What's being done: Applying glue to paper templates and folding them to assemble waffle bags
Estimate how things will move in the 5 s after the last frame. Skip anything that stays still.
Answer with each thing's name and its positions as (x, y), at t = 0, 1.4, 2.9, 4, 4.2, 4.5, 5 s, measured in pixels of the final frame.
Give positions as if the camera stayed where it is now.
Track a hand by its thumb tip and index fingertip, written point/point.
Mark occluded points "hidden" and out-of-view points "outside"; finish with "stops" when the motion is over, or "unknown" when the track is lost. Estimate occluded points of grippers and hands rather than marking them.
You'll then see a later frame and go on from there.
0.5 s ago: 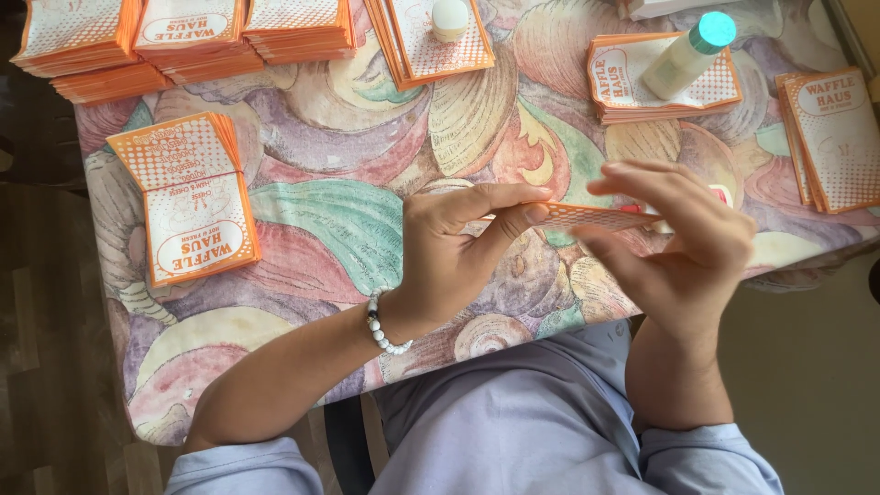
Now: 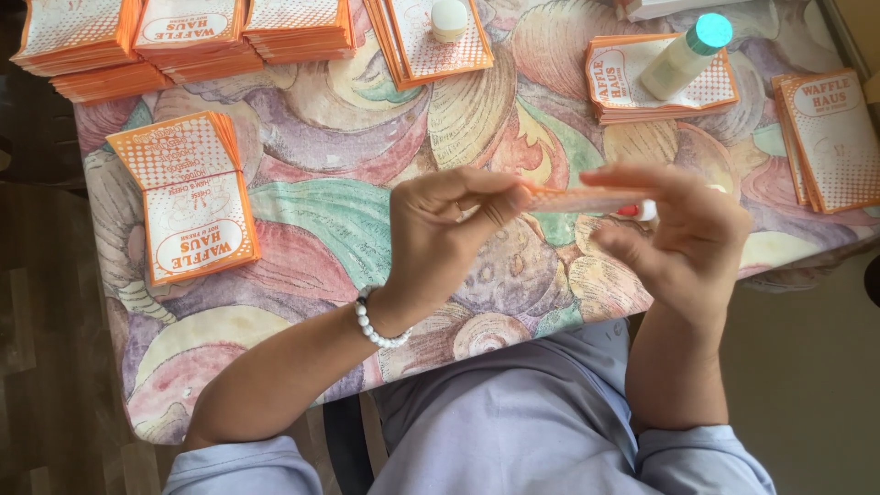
single orange and white waffle bag: (584, 201) (589, 206) (549, 201) (576, 199) (577, 202) (562, 206) (527, 211)
left hand: (527, 198)/(524, 185) (512, 169)/(513, 166) (514, 175)/(514, 171) (496, 161)/(498, 159) (510, 177)/(515, 178) (512, 197)/(513, 196) (461, 162)/(468, 134)
right hand: (587, 241)/(621, 163) (674, 191)/(761, 126) (545, 169)/(550, 174) (673, 195)/(705, 152) (616, 213)/(641, 149) (548, 215)/(567, 209) (841, 143)/(879, 112)

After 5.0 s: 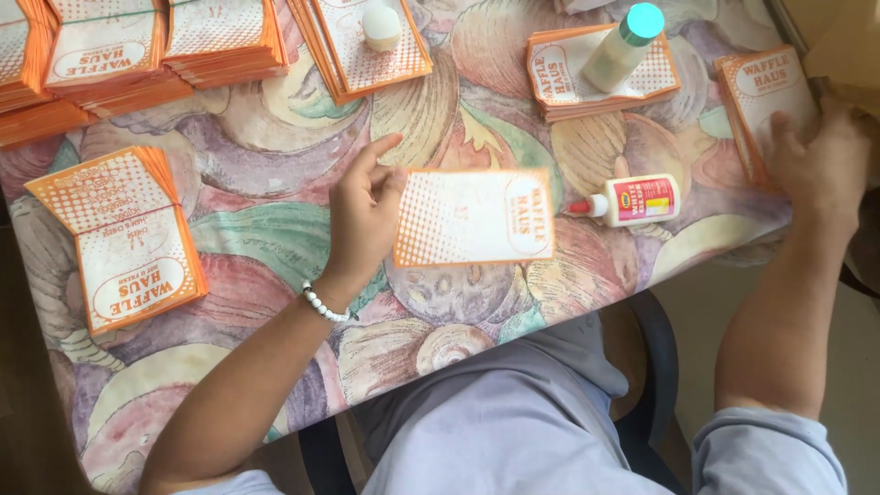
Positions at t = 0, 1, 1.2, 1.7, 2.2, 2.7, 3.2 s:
single orange and white waffle bag: (474, 216) (505, 199) (482, 169) hidden hidden hidden hidden
stack of orange and white waffle bags: (770, 113) (802, 80) (711, 161) (509, 179) (512, 209) (517, 222) (537, 302)
left hand: (402, 172)/(405, 143) (452, 210)/(453, 206) (442, 196)/(442, 188) (467, 237)/(464, 195) (481, 253)/(471, 210) (434, 224)/(475, 227) (425, 197)/(431, 224)
right hand: (783, 117)/(818, 83) (853, 105)/(873, 89) (690, 178)/(709, 147) (516, 219)/(543, 170) (508, 250)/(548, 180) (546, 243)/(575, 235) (613, 335)/(595, 290)

